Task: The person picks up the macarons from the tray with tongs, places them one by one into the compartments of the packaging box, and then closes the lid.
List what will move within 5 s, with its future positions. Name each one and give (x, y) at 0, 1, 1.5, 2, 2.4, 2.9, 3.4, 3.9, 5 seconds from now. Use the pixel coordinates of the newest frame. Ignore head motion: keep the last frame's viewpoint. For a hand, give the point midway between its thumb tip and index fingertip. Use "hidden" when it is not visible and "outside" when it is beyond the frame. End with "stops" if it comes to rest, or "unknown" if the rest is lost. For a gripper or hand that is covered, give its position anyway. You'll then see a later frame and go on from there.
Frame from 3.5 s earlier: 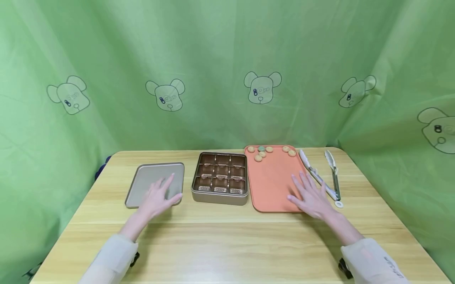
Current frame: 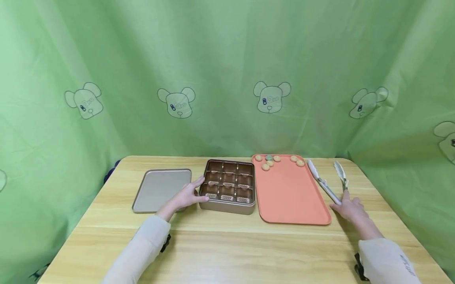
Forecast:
metal tongs with white tips: (333, 182) (333, 183) (333, 182) (336, 180) (335, 176) (324, 178) (314, 188) (313, 188) (298, 184)
right hand: (348, 196) (350, 193) (347, 191) (353, 189) (352, 185) (346, 188) (337, 195) (334, 196) (318, 189)

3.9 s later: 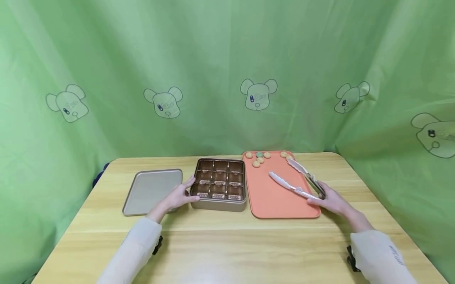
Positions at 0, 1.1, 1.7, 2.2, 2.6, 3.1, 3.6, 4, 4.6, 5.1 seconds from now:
metal tongs with white tips: (302, 183) (288, 179) (282, 178) (279, 176) (278, 176) (280, 177) (282, 180) (279, 181) (275, 191) (271, 194)
yellow macaron: (256, 164) (256, 164) (256, 164) (256, 164) (254, 164) (255, 164) (252, 167) (246, 170) (241, 180) (235, 186)
right hand: (322, 189) (307, 183) (300, 181) (295, 178) (295, 179) (299, 181) (302, 184) (299, 185) (297, 193) (293, 196)

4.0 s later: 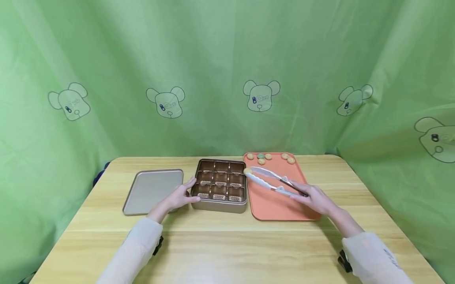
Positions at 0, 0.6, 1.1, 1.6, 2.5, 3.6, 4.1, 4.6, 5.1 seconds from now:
metal tongs with white tips: (280, 183) (276, 193) (272, 196) (274, 196) (273, 194) (287, 183) (288, 182) (284, 180) (283, 178)
yellow macaron: (247, 171) (242, 181) (236, 187) (237, 189) (235, 198) stops
right hand: (300, 187) (298, 196) (294, 199) (296, 198) (295, 197) (306, 187) (306, 186) (302, 183) (300, 181)

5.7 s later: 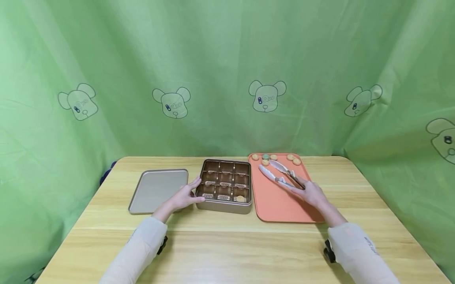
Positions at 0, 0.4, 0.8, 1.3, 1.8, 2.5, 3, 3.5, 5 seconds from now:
metal tongs with white tips: (287, 177) (285, 176) (286, 177) (292, 183) (291, 181) (274, 185) (265, 192) (263, 197) (272, 191)
yellow macaron: (265, 163) (265, 162) (264, 164) (266, 169) (260, 164) (239, 172) (229, 183) (224, 197) (224, 197)
right hand: (303, 180) (302, 179) (302, 181) (312, 188) (311, 187) (295, 190) (287, 196) (283, 198) (291, 195)

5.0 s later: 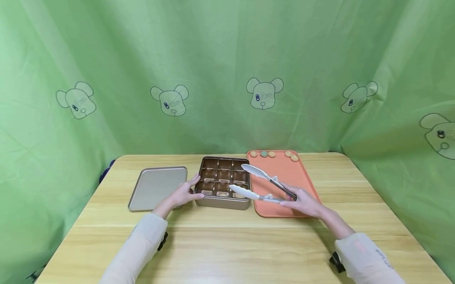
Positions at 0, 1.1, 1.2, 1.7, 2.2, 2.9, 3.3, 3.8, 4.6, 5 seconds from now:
metal tongs with white tips: (270, 187) (289, 178) (291, 177) (293, 181) (290, 177) (292, 171) (291, 170) (289, 166) (296, 174) (294, 180)
yellow macaron: (272, 154) (272, 154) (272, 154) (272, 154) (272, 154) (272, 154) (272, 154) (272, 154) (275, 159) (271, 166)
right hand: (289, 191) (307, 182) (308, 182) (311, 185) (307, 181) (306, 176) (305, 175) (302, 170) (313, 178) (311, 185)

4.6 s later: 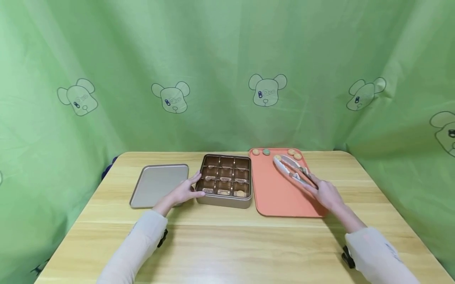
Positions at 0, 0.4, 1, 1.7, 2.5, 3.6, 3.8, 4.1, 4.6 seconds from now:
metal tongs with white tips: (299, 173) (296, 179) (290, 179) (278, 179) (254, 184) (240, 191) (240, 192) (242, 190) (258, 178)
yellow macaron: (277, 158) (273, 165) (263, 162) (248, 161) (222, 170) hidden hidden (206, 191) (206, 191)
right hand: (316, 178) (314, 185) (308, 185) (297, 184) (274, 188) (261, 194) (260, 194) (262, 193) (277, 182)

